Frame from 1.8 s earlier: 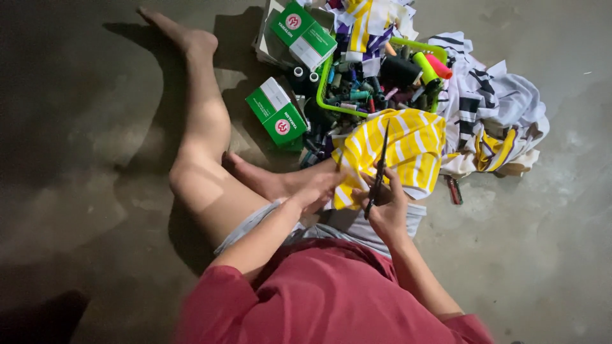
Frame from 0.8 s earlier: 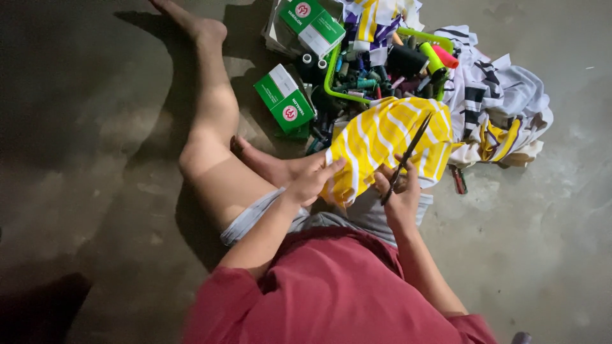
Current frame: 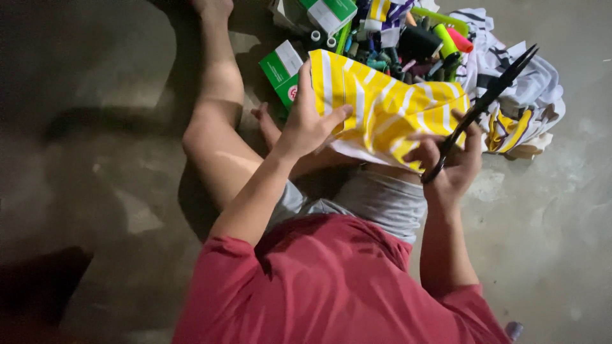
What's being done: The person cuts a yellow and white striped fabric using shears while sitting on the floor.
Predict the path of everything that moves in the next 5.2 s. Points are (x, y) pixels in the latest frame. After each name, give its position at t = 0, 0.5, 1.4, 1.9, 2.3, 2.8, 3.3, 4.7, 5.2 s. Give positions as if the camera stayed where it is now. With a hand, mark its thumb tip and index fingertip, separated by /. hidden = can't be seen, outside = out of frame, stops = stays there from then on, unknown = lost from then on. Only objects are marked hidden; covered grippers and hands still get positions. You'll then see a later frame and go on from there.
yellow and white striped fabric: (384, 110) (407, 92) (405, 82) (409, 79) (408, 77) (409, 74) (407, 75) (406, 92) (396, 110)
black shears: (474, 115) (379, 148) (374, 139) (372, 138) (373, 137) (372, 138) (375, 172) (468, 115) (433, 139)
left hand: (350, 109)/(320, 61) (349, 85)/(373, 57) (358, 93)/(372, 48) (367, 103)/(375, 30) (369, 103)/(377, 40) (369, 103)/(379, 39) (363, 101)/(361, 33) (377, 105)/(383, 67) (361, 159)/(365, 157)
right hand: (425, 140)/(451, 119) (365, 180)/(363, 144) (375, 168)/(355, 144) (355, 166)/(355, 140) (355, 160)/(358, 146) (353, 161)/(357, 147) (355, 186)/(374, 158) (429, 138)/(457, 118) (406, 159)/(428, 125)

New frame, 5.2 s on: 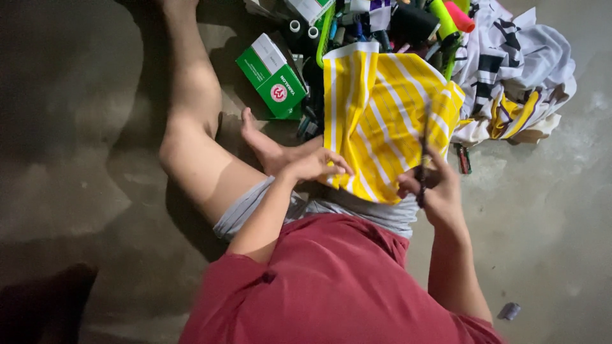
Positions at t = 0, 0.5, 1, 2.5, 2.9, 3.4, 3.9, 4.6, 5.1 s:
yellow and white striped fabric: (384, 122) (389, 103) (388, 105) (382, 111) (382, 111) (380, 110) (378, 116) (407, 94) (398, 120)
black shears: (425, 158) (367, 176) (361, 177) (356, 174) (354, 174) (352, 188) (422, 128) (555, 137) (502, 146)
left hand: (349, 174)/(354, 171) (343, 117)/(345, 72) (350, 136)/(352, 81) (350, 157)/(346, 87) (348, 157)/(344, 89) (334, 143)/(320, 83) (343, 184)/(353, 170) (332, 158)/(353, 124) (328, 152)/(337, 140)
right hand: (395, 180)/(419, 140) (374, 215)/(364, 170) (363, 212)/(355, 166) (350, 216)/(352, 165) (348, 215)/(351, 164) (351, 223)/(349, 176) (397, 146)/(433, 122) (501, 151)/(570, 125) (464, 162)/(503, 144)

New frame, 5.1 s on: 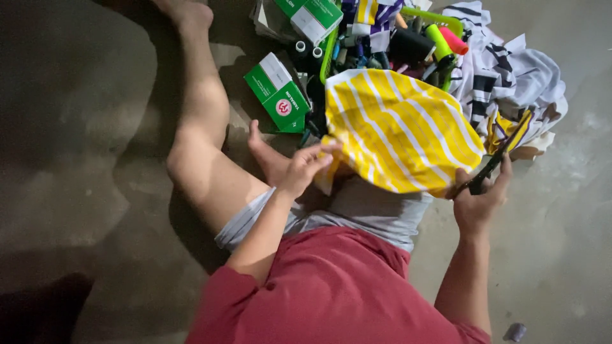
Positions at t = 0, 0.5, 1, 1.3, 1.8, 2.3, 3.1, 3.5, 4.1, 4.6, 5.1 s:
yellow and white striped fabric: (400, 129) (397, 126) (390, 153) (392, 179) (385, 247) (385, 176) (399, 230) (486, 177) (414, 207) (416, 209) (407, 208)
black shears: (499, 155) (377, 170) (358, 211) (357, 238) (365, 285) (453, 158) (522, 204) outside (386, 264) (380, 271) (372, 265)
left hand: (331, 158)/(340, 148) (336, 138)/(334, 128) (339, 146)/(346, 117) (342, 180)/(341, 137) (357, 254)/(356, 195) (356, 249)/(366, 220) (337, 211)/(354, 219) (370, 200)/(384, 178) (369, 221)/(376, 180) (374, 234)/(386, 187) (367, 243)/(381, 195)
right hand: (463, 170)/(500, 153) (367, 200)/(375, 162) (358, 250)/(348, 196) (358, 279)/(347, 223) (372, 336)/(353, 264) (428, 168)/(459, 158) (500, 217)/(505, 194) (600, 229)/(602, 223) (380, 295)/(376, 250) (372, 303)/(366, 259) (358, 291)/(363, 250)

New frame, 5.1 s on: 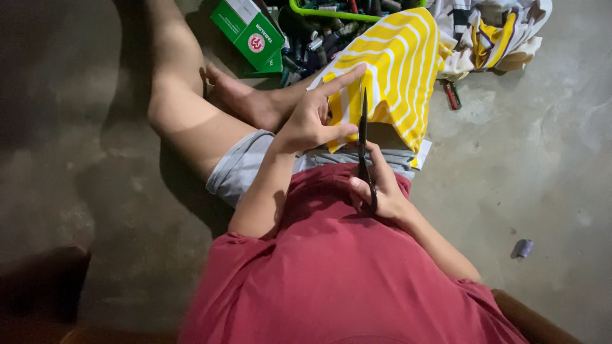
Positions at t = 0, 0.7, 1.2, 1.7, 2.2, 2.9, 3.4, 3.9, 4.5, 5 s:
yellow and white striped fabric: (390, 76) (390, 76) (388, 77) (390, 76) (381, 77) (391, 81) (402, 84) (399, 82) (396, 85) (394, 84)
black shears: (362, 153) (362, 153) (363, 154) (362, 166) (407, 91) (494, 103) (381, 144) (372, 152) (365, 144) (365, 143)
left hand: (354, 129)/(361, 69) (352, 132)/(361, 71) (359, 134)/(362, 67) (350, 129)/(356, 60) (322, 110)/(331, 104) (338, 119)/(360, 98) (354, 91)/(368, 68) (354, 94)/(354, 39) (351, 115)/(361, 51) (354, 123)/(361, 47)
right hand: (350, 178)/(352, 144) (347, 179)/(349, 151) (348, 181)/(349, 151) (347, 188)/(347, 152) (394, 118)/(408, 96) (453, 120)/(490, 102) (370, 175)/(367, 144) (361, 177)/(358, 154) (354, 171)/(352, 145) (352, 170)/(350, 142)

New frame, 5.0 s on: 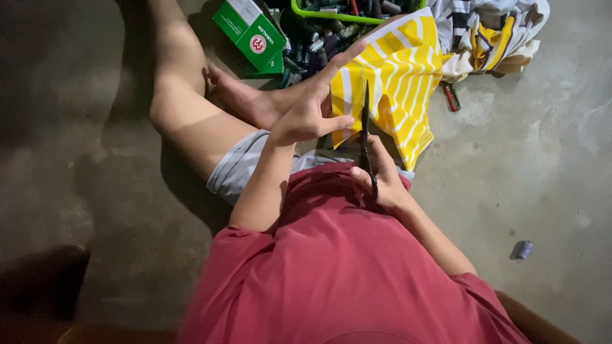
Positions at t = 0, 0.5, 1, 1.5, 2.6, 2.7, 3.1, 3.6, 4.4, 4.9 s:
yellow and white striped fabric: (394, 81) (393, 82) (392, 82) (393, 81) (419, 60) (398, 76) (382, 85) (390, 78) (388, 82) (394, 85)
black shears: (365, 140) (364, 141) (363, 141) (367, 162) (546, 78) (479, 114) (425, 131) (374, 140) (374, 134) (368, 134)
left hand: (355, 120)/(361, 45) (353, 120)/(356, 46) (351, 124)/(358, 49) (347, 109)/(347, 31) (356, 82)/(369, 63) (339, 116)/(353, 97) (335, 118)/(346, 108) (348, 109)/(350, 74) (345, 119)/(349, 113) (346, 125)/(352, 114)
right hand: (352, 167)/(350, 139) (348, 167)/(350, 143) (347, 167)/(349, 143) (351, 180)/(359, 157) (472, 92)/(548, 68) (450, 116)/(490, 84) (402, 140)/(426, 114) (359, 165)/(371, 127) (365, 176)/(367, 132) (362, 167)/(362, 129)

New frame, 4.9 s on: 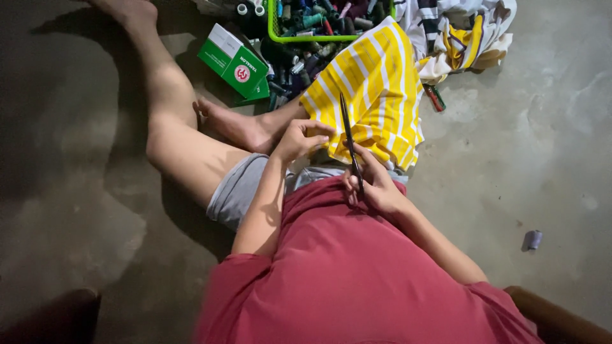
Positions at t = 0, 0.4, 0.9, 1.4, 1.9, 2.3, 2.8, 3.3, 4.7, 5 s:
yellow and white striped fabric: (371, 96) (370, 92) (368, 92) (367, 86) (369, 94) (368, 96) (369, 98) (365, 98) (354, 97) (363, 101)
black shears: (351, 145) (349, 149) (353, 143) (352, 150) (357, 146) (356, 146) (357, 153) (355, 155) (351, 162) (401, 116)
left hand: (332, 139)/(336, 128) (331, 141)/(334, 128) (323, 117)/(321, 99) (335, 82)/(341, 60) (344, 100)/(342, 49) (349, 118)/(334, 43) (347, 130)/(332, 53) (346, 133)/(329, 53) (320, 107)/(298, 35) (334, 169)/(344, 115)
right hand: (349, 178)/(345, 141) (348, 179)/(345, 143) (353, 171)/(349, 139) (361, 186)/(348, 145) (371, 187)/(352, 141) (366, 189)/(351, 138) (366, 196)/(350, 145) (362, 201)/(350, 147) (347, 197)/(351, 158) (379, 148)/(405, 119)

